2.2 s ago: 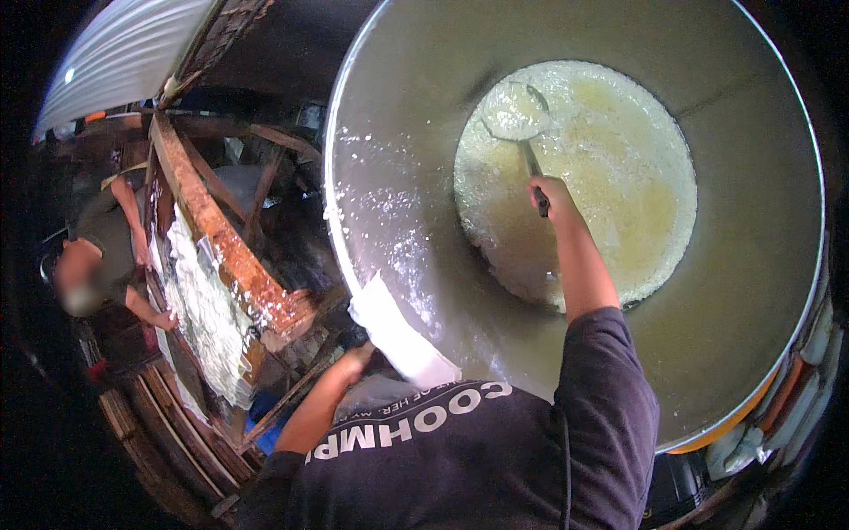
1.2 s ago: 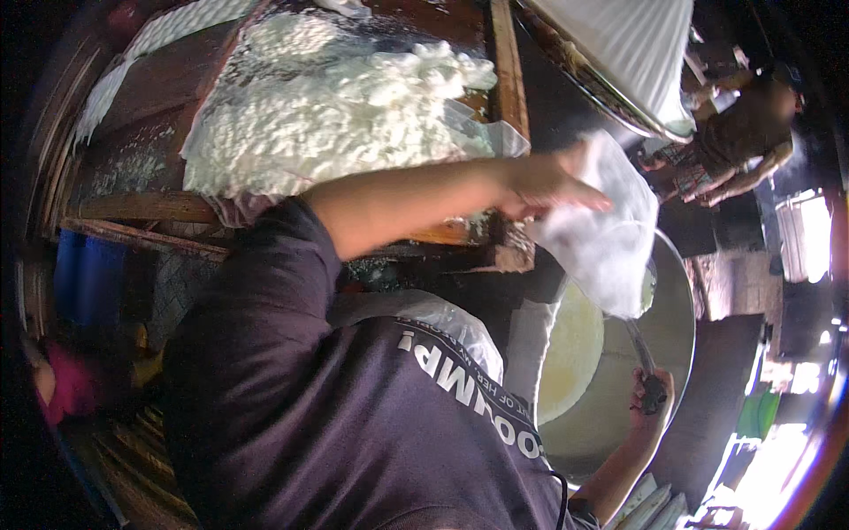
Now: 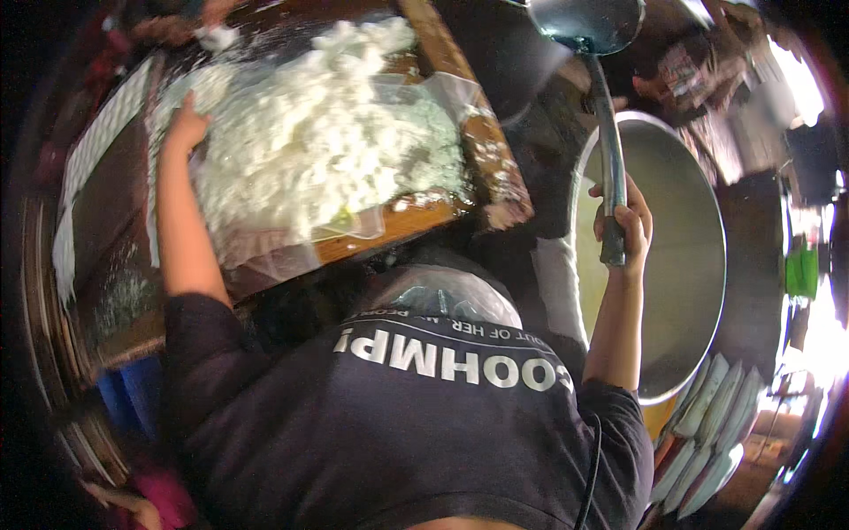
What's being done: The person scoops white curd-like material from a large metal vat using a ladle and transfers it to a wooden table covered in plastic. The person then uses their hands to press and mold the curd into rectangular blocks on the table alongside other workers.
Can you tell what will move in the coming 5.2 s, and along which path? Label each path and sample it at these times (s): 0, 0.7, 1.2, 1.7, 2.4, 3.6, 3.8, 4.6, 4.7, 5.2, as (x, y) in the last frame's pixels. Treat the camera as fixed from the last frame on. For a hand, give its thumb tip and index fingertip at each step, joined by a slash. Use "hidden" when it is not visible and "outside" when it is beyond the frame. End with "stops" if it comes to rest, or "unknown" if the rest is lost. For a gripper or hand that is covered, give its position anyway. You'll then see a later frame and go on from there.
long-handled metal ladle: (597, 82) (598, 223) (557, 222) (567, 279) (595, 308) (652, 284) (634, 216) (210, 133) (220, 126) (600, 162)
white cloth square: (557, 285) (515, 288) (500, 291) (519, 280) (541, 289) (701, 258) (501, 143) (198, 166) (198, 163) hidden
left hand: (214, 112)/(207, 84) (502, 271)/(502, 273) (473, 271)/(472, 281) (475, 255)/(471, 258) (520, 268)/(511, 278) (697, 265)/(698, 202) (474, 125)/(469, 72) (200, 144)/(205, 115) (199, 145)/(202, 114) (438, 174)/(453, 144)
right hand: (622, 207)/(611, 170) (579, 241)/(577, 247) (551, 255)/(549, 260) (572, 309)/(574, 313) (609, 335)/(606, 338) (674, 308)/(668, 310) (695, 270)/(677, 274) (280, 83)/(278, 102) (294, 81)/(295, 99) (716, 261)/(675, 246)

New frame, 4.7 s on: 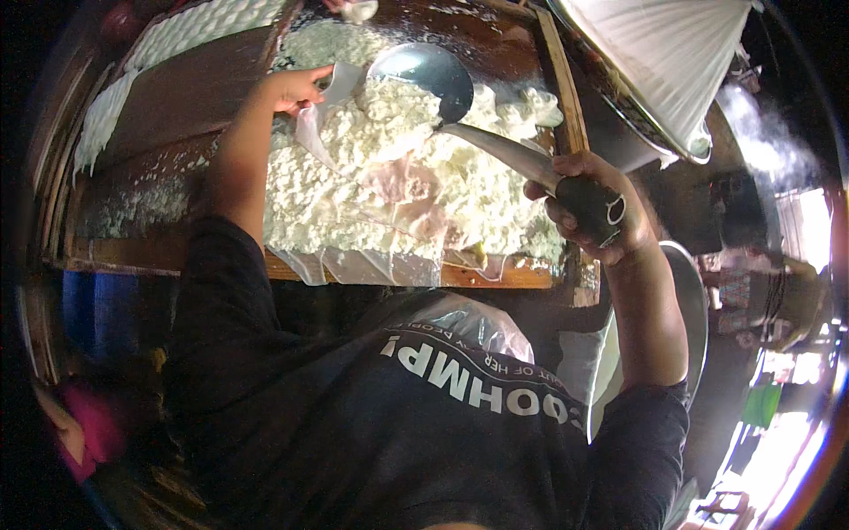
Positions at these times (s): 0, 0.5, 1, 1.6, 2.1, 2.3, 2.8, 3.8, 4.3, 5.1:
long-handled metal ladle: (462, 130) (665, 283) (612, 366) (601, 327) (606, 325) (624, 343) (685, 323) (360, 99) (542, 103) (551, 133)
white cloth square: (580, 364) (580, 364) (580, 364) (561, 354) (577, 353) (621, 349) (671, 281) (273, 147) hidden hidden
left hand: (320, 102)/(333, 72) (592, 264)/(595, 241) (549, 340)/(543, 345) (528, 318)/(521, 328) (530, 336)/(521, 327) (587, 344)/(579, 320) (675, 286)/(676, 234) (277, 97)/(295, 78) (319, 69)/(337, 33) (604, 323)/(621, 320)
right hand: (578, 161)/(558, 167) (714, 366)/(692, 351) (591, 379)/(591, 382) (578, 337)/(579, 340) (601, 344)/(598, 347) (636, 361)/(631, 364) (716, 356)/(702, 354) (445, 128)/(429, 143) (545, 210)/(542, 190) (658, 460)/(661, 458)

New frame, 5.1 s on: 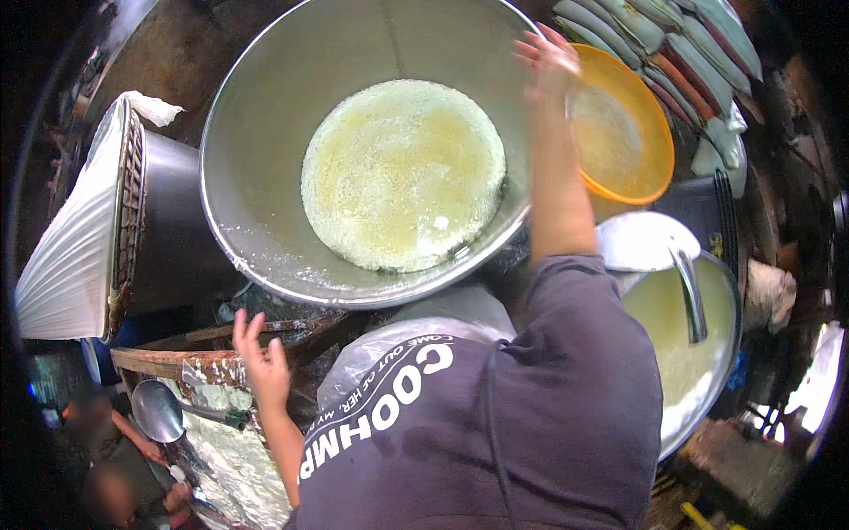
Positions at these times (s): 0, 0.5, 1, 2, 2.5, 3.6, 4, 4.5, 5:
orange plastic colander: (614, 126) (613, 123) (624, 90) (322, 117) (361, 212) stops
metal bowl scoop with handle: (649, 246) (649, 246) (649, 246) (649, 246) (649, 246) hidden hidden (370, 135) (393, 189)
left hand: (267, 347)/(255, 321) (313, 310)/(306, 281) (330, 379)/(323, 366) (371, 429)/(369, 425) (344, 422)/(344, 418) (362, 365)/(362, 359) (358, 372)/(354, 364) (371, 406)/(369, 398) (445, 469)/(441, 465)
right hand: (544, 53)/(541, 42) (563, 159)/(568, 161) (692, 83)/(683, 99) (407, 53)/(421, 23) (397, 198)/(389, 180) (664, 214)/(689, 213) (706, 224)/(725, 241) (441, 113)/(442, 69) (405, 182)/(407, 167)

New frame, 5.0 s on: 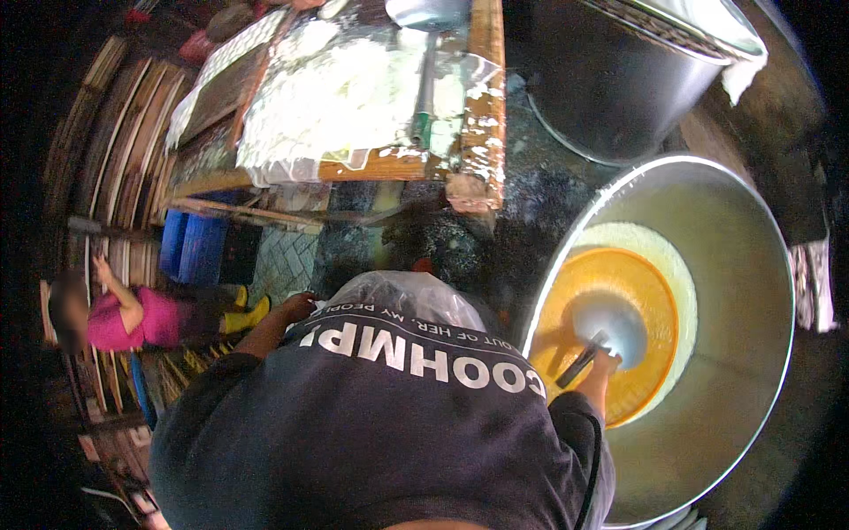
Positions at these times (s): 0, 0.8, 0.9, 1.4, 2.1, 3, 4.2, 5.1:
long-handled metal ladle: (430, 46) (410, 34) (415, 33) (484, 13) (592, 255) hidden hidden (503, 183)
left hand: (316, 306)/(320, 301) (349, 241)/(354, 240) (349, 237)/(354, 235) (333, 254)/(338, 249) (354, 274)/(357, 262) (247, 141)/(247, 139) (267, 94)/(269, 90) (263, 106)/(265, 99)
right hand: (608, 344)/(620, 346) (428, 104)/(457, 84) (425, 104)/(454, 83) (511, 80)/(512, 74) (595, 243)/(582, 247) (402, 91)/(411, 77) (288, 71)/(291, 70) (267, 121)/(276, 115)

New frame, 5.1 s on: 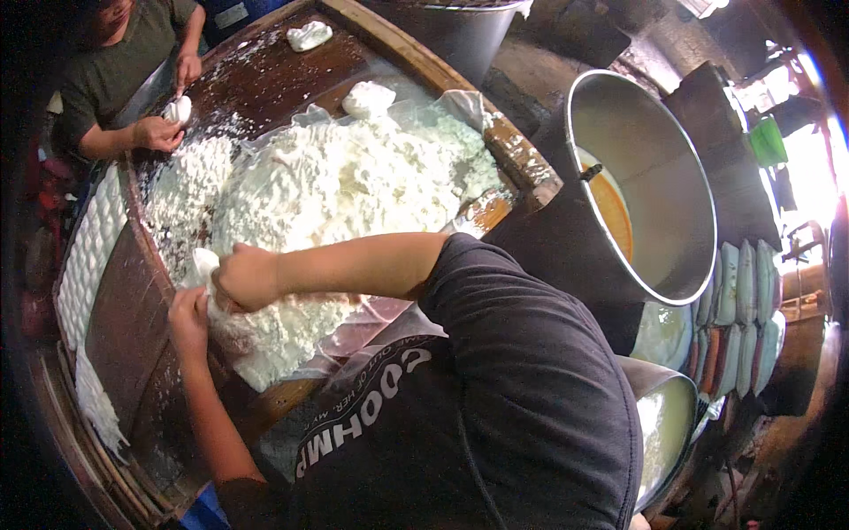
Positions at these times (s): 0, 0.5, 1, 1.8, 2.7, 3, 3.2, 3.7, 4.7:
cloth-wrapped curd bundle: (212, 276) (218, 283) (251, 76) (271, 54) stops
cloth-wrapped curd bundle: hidden hidden hidden (272, 205) (267, 231) (231, 207) (243, 236) (281, 95) (288, 68)
left hand: (202, 294)/(197, 282) (196, 293)/(178, 287) (241, 282)/(228, 281) (248, 237)/(244, 231) (250, 226)/(243, 216) (224, 215)/(220, 217) (210, 237)/(215, 251) (260, 235)/(248, 237) (320, 164)/(311, 159)
right hand: (240, 304)/(242, 288) (208, 263)/(206, 255) (251, 73)/(253, 73) (280, 154)/(279, 153) (292, 208)/(282, 207) (201, 186)/(199, 186) (238, 216)/(237, 212) (278, 89)/(282, 82) (303, 125)/(302, 122)

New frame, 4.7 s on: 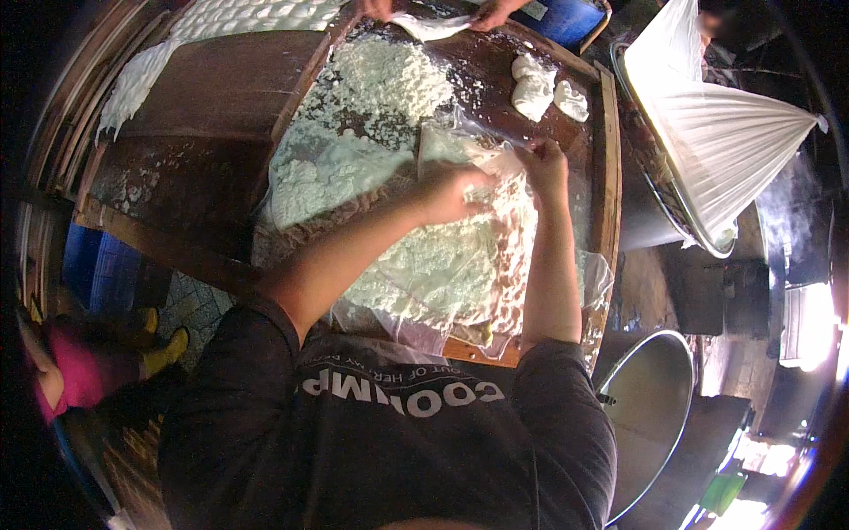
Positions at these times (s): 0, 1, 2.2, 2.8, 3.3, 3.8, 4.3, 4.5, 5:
cloth-wrapped curd bundle: (471, 162) (450, 199) (559, 109) (574, 118) stops
cloth-wrapped curd bundle: hidden hidden hidden (457, 166) (472, 173) (488, 180) (483, 147) (456, 166) (561, 145)
left hand: (486, 195)/(484, 182) (441, 176)/(440, 164) (430, 186)/(419, 173) (425, 178)/(409, 173) (503, 216)/(505, 207) (490, 188)/(484, 182) (470, 129)/(467, 129) (443, 139)/(424, 152) (252, 175)/(256, 165)
right hand: (501, 151)/(503, 148) (479, 208)/(482, 201) (573, 109)/(574, 114) (502, 162)/(505, 162) (469, 152)/(459, 143) (520, 241)/(519, 225) (507, 108)/(502, 106) (472, 144)/(470, 137) (561, 144)/(569, 137)

